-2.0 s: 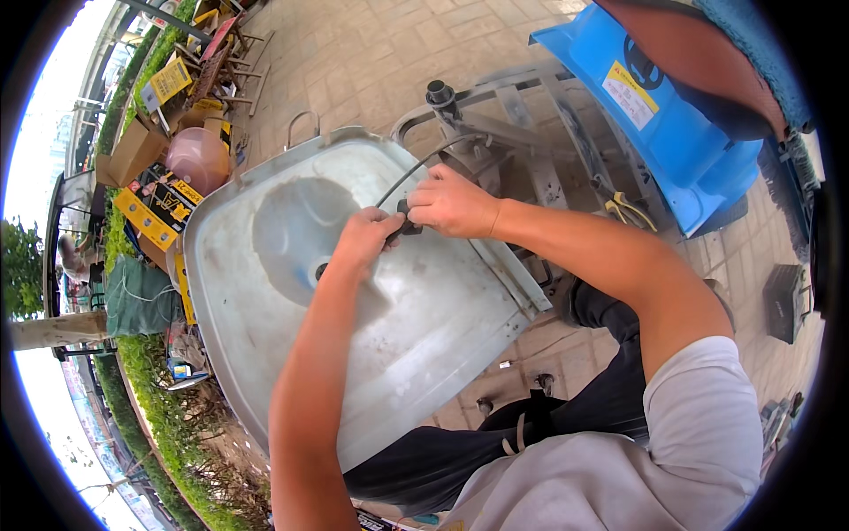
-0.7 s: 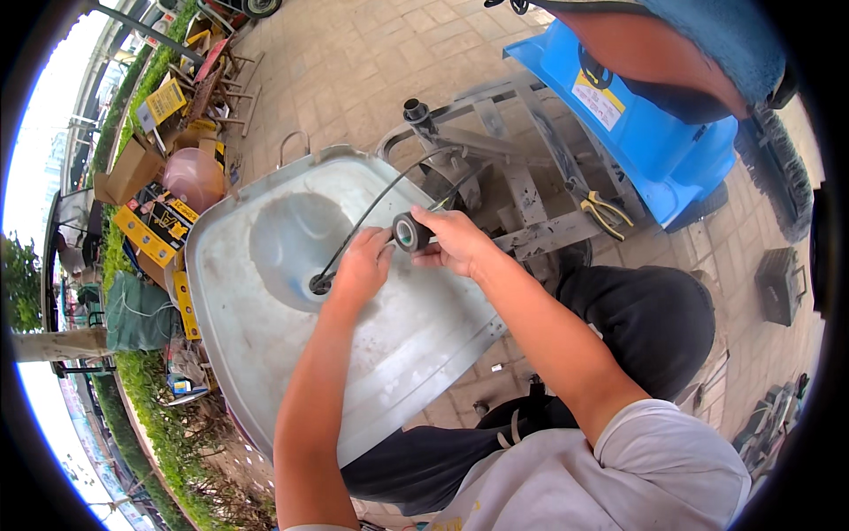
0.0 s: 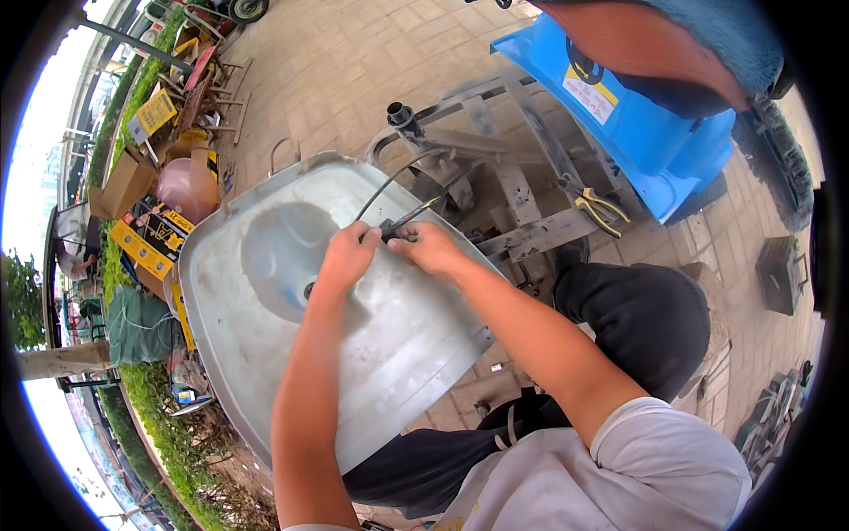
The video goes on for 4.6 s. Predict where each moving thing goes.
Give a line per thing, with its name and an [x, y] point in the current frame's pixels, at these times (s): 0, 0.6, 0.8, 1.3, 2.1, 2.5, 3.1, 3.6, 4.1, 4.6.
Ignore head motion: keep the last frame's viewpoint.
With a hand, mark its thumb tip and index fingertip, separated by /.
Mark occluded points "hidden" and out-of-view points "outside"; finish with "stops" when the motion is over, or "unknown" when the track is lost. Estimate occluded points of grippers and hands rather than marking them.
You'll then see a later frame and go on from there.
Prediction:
black electrical tape roll: [394, 235] [382, 213] [381, 217] [401, 233] [404, 234] [413, 236] [410, 236] [410, 244] [384, 212] [397, 226]
left hand: [373, 227]/[370, 240] [390, 234]/[377, 246] [383, 221]/[373, 243] [384, 238]/[378, 237] [397, 239]/[397, 232] [401, 232]/[396, 232] [398, 237]/[396, 227] [385, 239]/[387, 226] [392, 238]/[384, 240] [388, 219]/[375, 233]
right hand: [389, 245]/[398, 249] [412, 219]/[408, 220] [409, 236]/[405, 231] [400, 246]/[406, 247] [415, 226]/[411, 231] [412, 218]/[406, 228] [408, 225]/[413, 238] [408, 239]/[409, 246] [401, 222]/[395, 215] [395, 244]/[397, 240]

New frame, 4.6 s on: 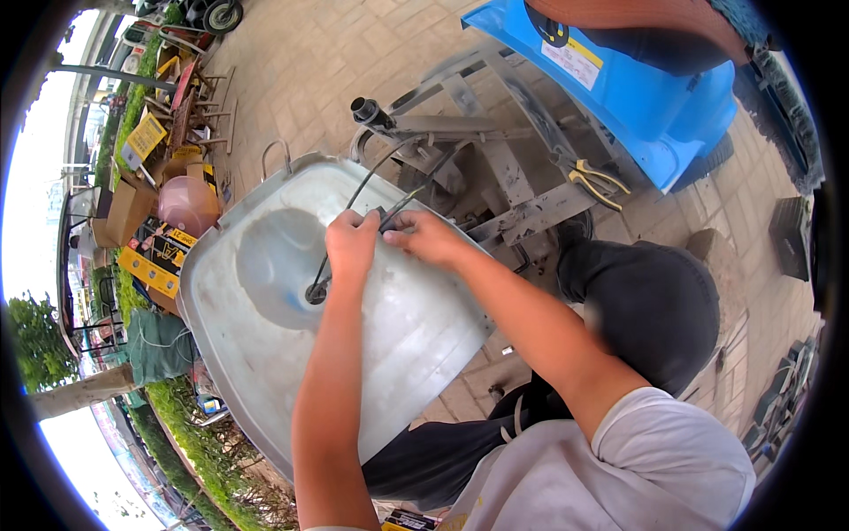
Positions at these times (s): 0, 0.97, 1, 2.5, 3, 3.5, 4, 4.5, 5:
black electrical tape roll: [386, 220] [406, 226] [402, 218] [378, 200] [383, 205] [407, 219] [397, 197] [399, 211] [424, 222]
black sheathed wire cable: [390, 216] [384, 227] [382, 229] [400, 211] [400, 212] [399, 210] [397, 226] [407, 210] [408, 208]
left hand: [375, 215]/[365, 230] [387, 232]/[383, 222] [390, 232]/[384, 224] [391, 216]/[380, 231] [389, 210]/[379, 233] [390, 218]/[384, 212] [403, 227]/[396, 227] [393, 213]/[384, 228] [401, 217]/[401, 210]
right hand: [385, 239]/[388, 234] [403, 208]/[407, 224] [402, 204]/[407, 220] [403, 203]/[403, 210] [403, 209]/[400, 207] [405, 230]/[413, 228] [414, 192]/[411, 207] [405, 225]/[409, 224] [421, 204]/[424, 223]

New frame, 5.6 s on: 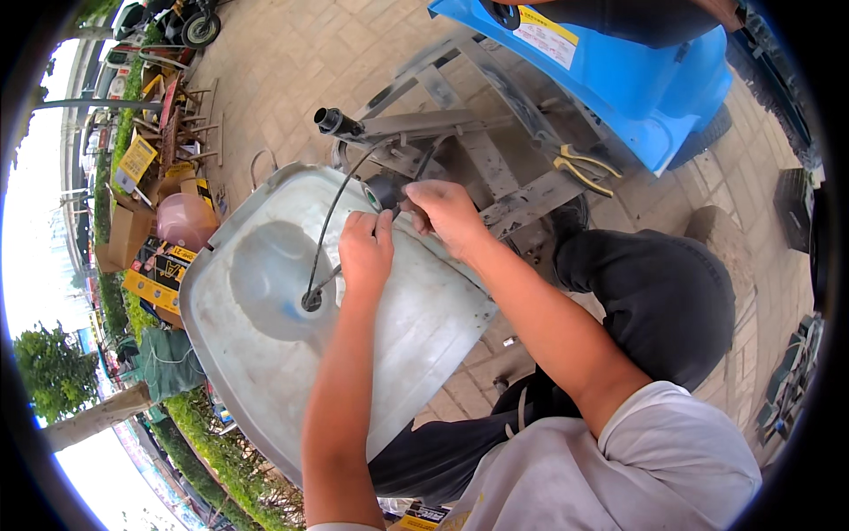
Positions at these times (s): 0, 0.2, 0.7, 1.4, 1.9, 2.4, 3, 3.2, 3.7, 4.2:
black electrical tape roll: [383, 194] [382, 203] [407, 221] [413, 214] [414, 217] [395, 189] [400, 207] [412, 216] [425, 210] [416, 212]
black sheathed wire cable: [395, 212] [397, 207] [390, 209] [404, 196] [399, 196] [389, 220] [398, 199] stops
left hand: [386, 218]/[379, 226] [382, 210]/[373, 228] [387, 221]/[381, 212] [395, 201]/[393, 203] [390, 203]/[389, 205] [398, 218]/[390, 219] [385, 198]/[380, 214] [388, 207]/[382, 202] [397, 206]/[395, 203] [397, 197]/[398, 200]
right hand: [407, 194]/[405, 205] [395, 218]/[396, 217] [400, 216]/[407, 225] [409, 213]/[416, 220] [409, 216]/[414, 219] [398, 177]/[401, 200] [399, 213]/[399, 219] [403, 209]/[406, 219] [418, 191]/[414, 201] [404, 189]/[405, 197]

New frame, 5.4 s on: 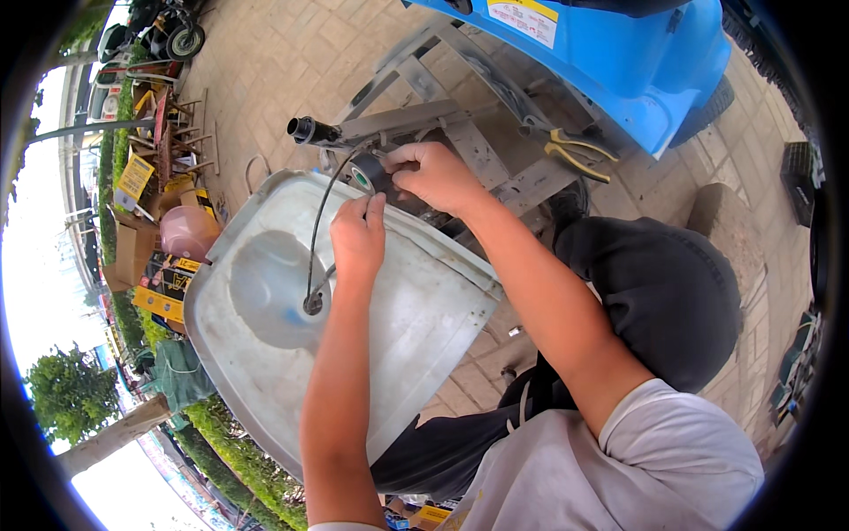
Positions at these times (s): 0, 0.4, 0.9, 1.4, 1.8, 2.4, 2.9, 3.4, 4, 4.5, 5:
black electrical tape roll: [370, 174] [368, 169] [368, 174] [410, 197] [409, 203] [409, 205] [409, 201] [409, 198] [408, 199] [385, 188] [363, 173]
black sheathed wire cable: [379, 195] [363, 202] [384, 188] [382, 194] [388, 188] [390, 181] [393, 180] [396, 181] [391, 195] [383, 214] [378, 203]
left hand: [380, 199]/[374, 204] [373, 183]/[366, 200] [372, 183]/[365, 185] [374, 188]/[370, 186] [384, 185]/[384, 197] [383, 189]/[380, 197] [383, 190]/[380, 192] [385, 185]/[380, 191] [384, 207]/[393, 195] [392, 212]/[385, 209] [385, 202]/[377, 213]
right hand: [389, 184]/[384, 171] [392, 192]/[388, 181] [395, 193]/[392, 183] [420, 181]/[404, 183] [425, 198]/[411, 198] [429, 203]/[412, 199] [428, 199]/[412, 196] [427, 198]/[412, 197] [418, 202]/[412, 202] [383, 178]/[396, 195] [376, 161]/[379, 183]

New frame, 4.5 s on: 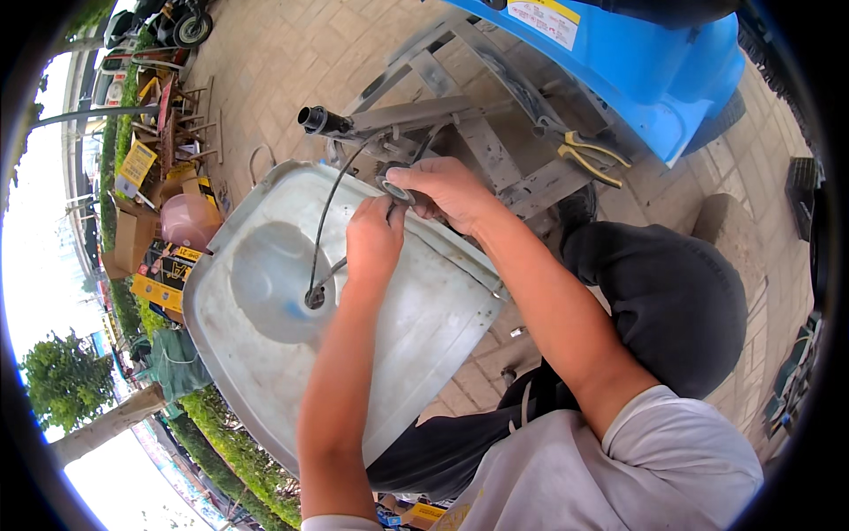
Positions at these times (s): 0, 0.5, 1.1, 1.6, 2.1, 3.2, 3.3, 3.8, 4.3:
black electrical tape roll: [395, 183] [373, 168] [385, 181] [406, 193] [410, 191] [402, 177] [397, 173] [401, 185] [405, 192]
black sheathed wire cable: [391, 210] [386, 199] [397, 186] [387, 186] [397, 174] [388, 196] [389, 202] [396, 183] [391, 179]
left hand: [400, 208]/[393, 205] [394, 198]/[385, 209] [386, 189]/[382, 206] [387, 194]/[379, 185] [389, 175]/[382, 189] [393, 197]/[392, 191] [397, 198]/[392, 195] [387, 173]/[386, 193] [391, 185]/[390, 173]
right hand: [394, 173]/[406, 191] [386, 155]/[389, 178] [396, 204]/[397, 196] [403, 201]/[410, 204] [407, 196]/[416, 205] [401, 159]/[404, 182] [398, 158]/[402, 182] [397, 201]/[395, 188] [401, 185]/[393, 183]

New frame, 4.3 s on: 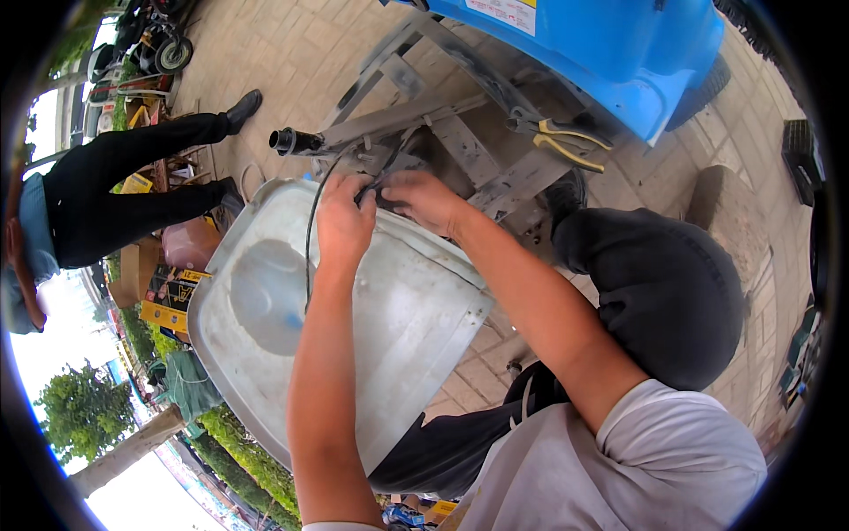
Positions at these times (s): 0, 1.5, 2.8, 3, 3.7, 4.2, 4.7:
black electrical tape roll: [387, 198] hidden [398, 185] [382, 176] [394, 193] [404, 193] [369, 180]
black sheathed wire cable: [370, 187] [372, 214] [377, 182] [368, 201] [377, 194] [379, 184] [388, 185]
left hand: [371, 193]/[369, 181] [383, 207]/[378, 207] [370, 190]/[372, 193] [374, 201]/[374, 199] [372, 179]/[375, 201] [374, 193]/[369, 194] [379, 181]/[375, 205]
right hand: [382, 191]/[375, 191] [347, 190]/[375, 177] [410, 172]/[401, 179] [390, 158]/[381, 169] [384, 209]/[383, 197] [395, 167]/[397, 184] [401, 180]/[403, 184]

